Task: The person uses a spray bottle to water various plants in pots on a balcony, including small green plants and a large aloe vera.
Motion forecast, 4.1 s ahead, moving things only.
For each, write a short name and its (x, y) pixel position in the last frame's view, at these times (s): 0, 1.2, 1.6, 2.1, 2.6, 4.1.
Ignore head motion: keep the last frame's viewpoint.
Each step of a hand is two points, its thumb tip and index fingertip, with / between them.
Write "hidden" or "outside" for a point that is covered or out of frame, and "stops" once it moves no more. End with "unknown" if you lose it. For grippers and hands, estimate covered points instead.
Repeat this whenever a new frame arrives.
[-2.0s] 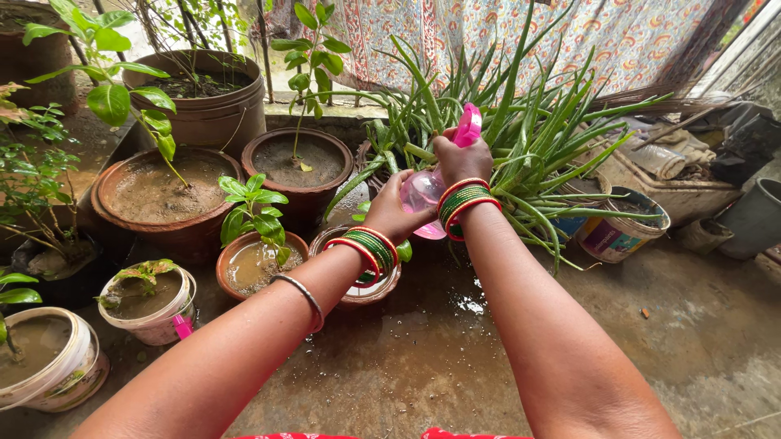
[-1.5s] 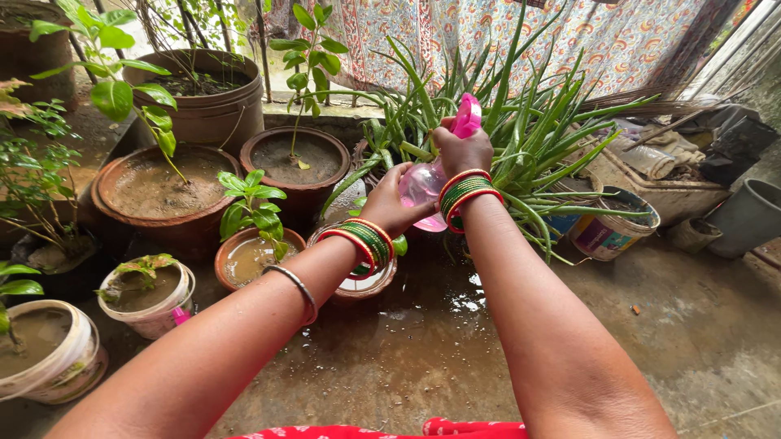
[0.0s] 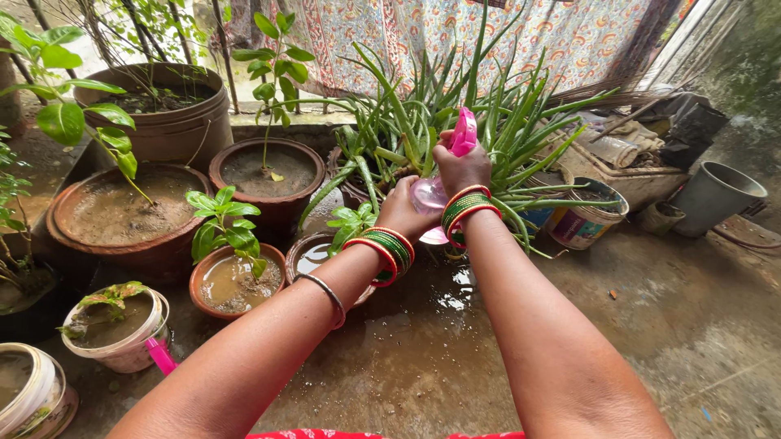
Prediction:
pink spray bottle: (445, 174) (402, 174) stops
left hand: (455, 216)/(413, 175) (420, 219)/(387, 182) (419, 213)/(407, 197) (417, 216)/(375, 184) (418, 211)/(376, 182) (422, 212)/(389, 186)
right hand: (441, 147)/(444, 140) (391, 145)/(395, 137) (388, 143)/(393, 138) (387, 142)/(391, 135) (393, 140)/(396, 133) (393, 143)/(396, 134)

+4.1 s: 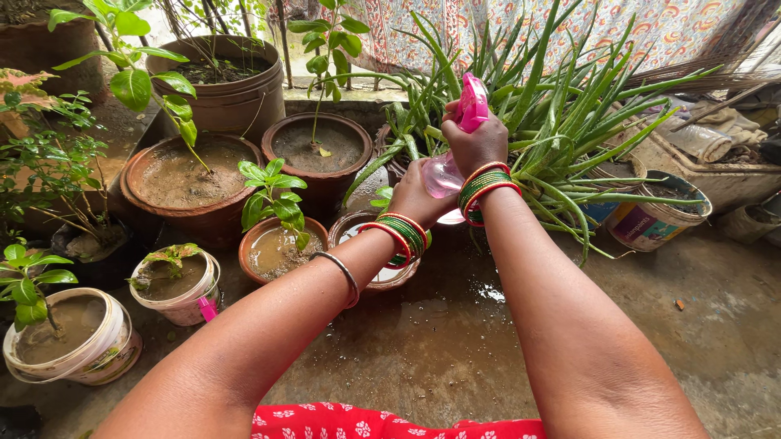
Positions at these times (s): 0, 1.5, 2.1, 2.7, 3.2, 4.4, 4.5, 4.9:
pink spray bottle: (455, 151) (459, 155) (464, 157) (461, 156) (461, 156) (445, 146) (439, 144) (423, 146)
left hand: (475, 194)/(440, 165) (480, 199)/(440, 167) (483, 200)/(443, 170) (481, 198)/(447, 170) (480, 200)/(455, 174) (467, 189)/(426, 158) (459, 189)/(417, 156) (446, 188)/(408, 156)
right hand: (448, 119)/(452, 110) (450, 123)/(453, 117) (457, 123)/(461, 123) (452, 125)/(456, 117) (452, 124)/(456, 117) (435, 114)/(438, 107) (428, 112)/(431, 105) (411, 113)/(415, 109)

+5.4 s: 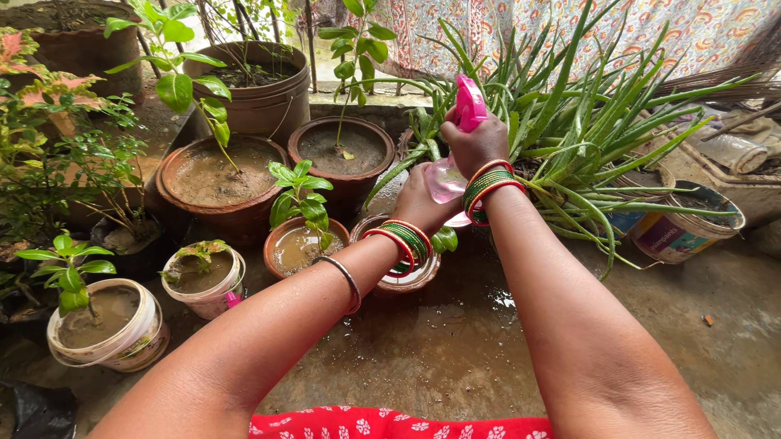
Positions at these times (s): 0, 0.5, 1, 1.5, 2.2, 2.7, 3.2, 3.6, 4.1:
pink spray bottle: (455, 155) (480, 158) (496, 161) (507, 162) stops
left hand: (476, 197)/(436, 166) (500, 201)/(457, 170) (514, 201)/(479, 172) (525, 204)/(487, 170) (527, 206)/(504, 175) (524, 204)/(490, 169) stops
right hand: (447, 124)/(448, 118) (471, 125)/(474, 121) (489, 127)/(495, 124) (500, 130)/(506, 127) (500, 132)/(505, 127) (500, 129)/(505, 125) (501, 130)/(506, 129) stops

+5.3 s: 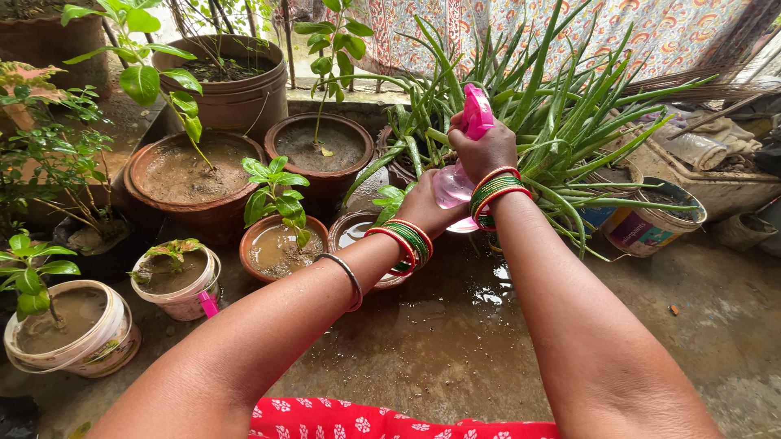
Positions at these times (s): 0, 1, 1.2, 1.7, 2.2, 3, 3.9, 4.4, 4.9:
pink spray bottle: (463, 161) (458, 213) (463, 227) (441, 225) (394, 156) (361, 118) stops
left hand: (481, 204)/(445, 175) (489, 225)/(480, 227) (489, 236)/(472, 250) (462, 247)/(451, 247) (420, 199)/(402, 182) (383, 159)/(338, 132) (383, 165)/(336, 130) stops
right hand: (454, 129)/(455, 122) (426, 193)/(437, 197) (431, 206)/(440, 213) (415, 205)/(424, 210) (377, 124)/(385, 119) (345, 83)/(350, 72) (345, 89)/(348, 82) stops

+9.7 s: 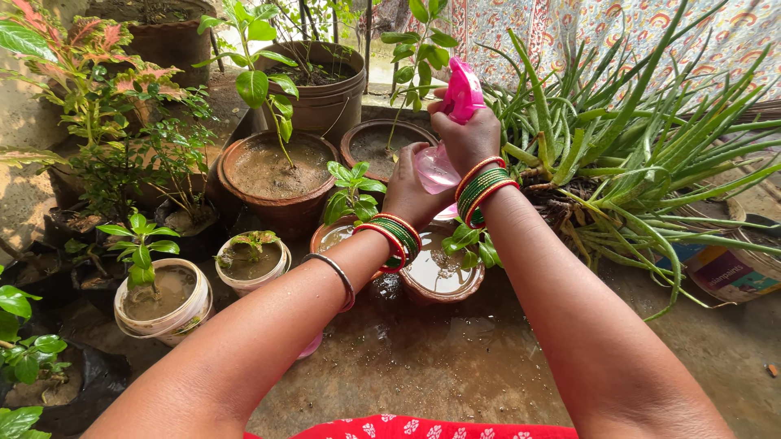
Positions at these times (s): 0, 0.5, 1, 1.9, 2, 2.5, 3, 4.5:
pink spray bottle: (448, 143) (471, 152) (525, 164) (518, 191) (506, 185) (440, 171) (357, 149) (214, 160)
left hand: (469, 189)/(422, 144) (493, 199)/(448, 151) (546, 215)/(501, 160) (537, 236)/(490, 187) (525, 229)/(481, 181) (467, 211)/(414, 170) (386, 186)/(330, 149) (251, 207)/(200, 157)
right hand: (436, 115)/(438, 95) (459, 123)/(461, 108) (517, 130)/(524, 113) (504, 156)/(507, 151) (492, 152)/(496, 141) (418, 142)/(420, 132) (332, 119)/(332, 109) (172, 117)/(173, 121)

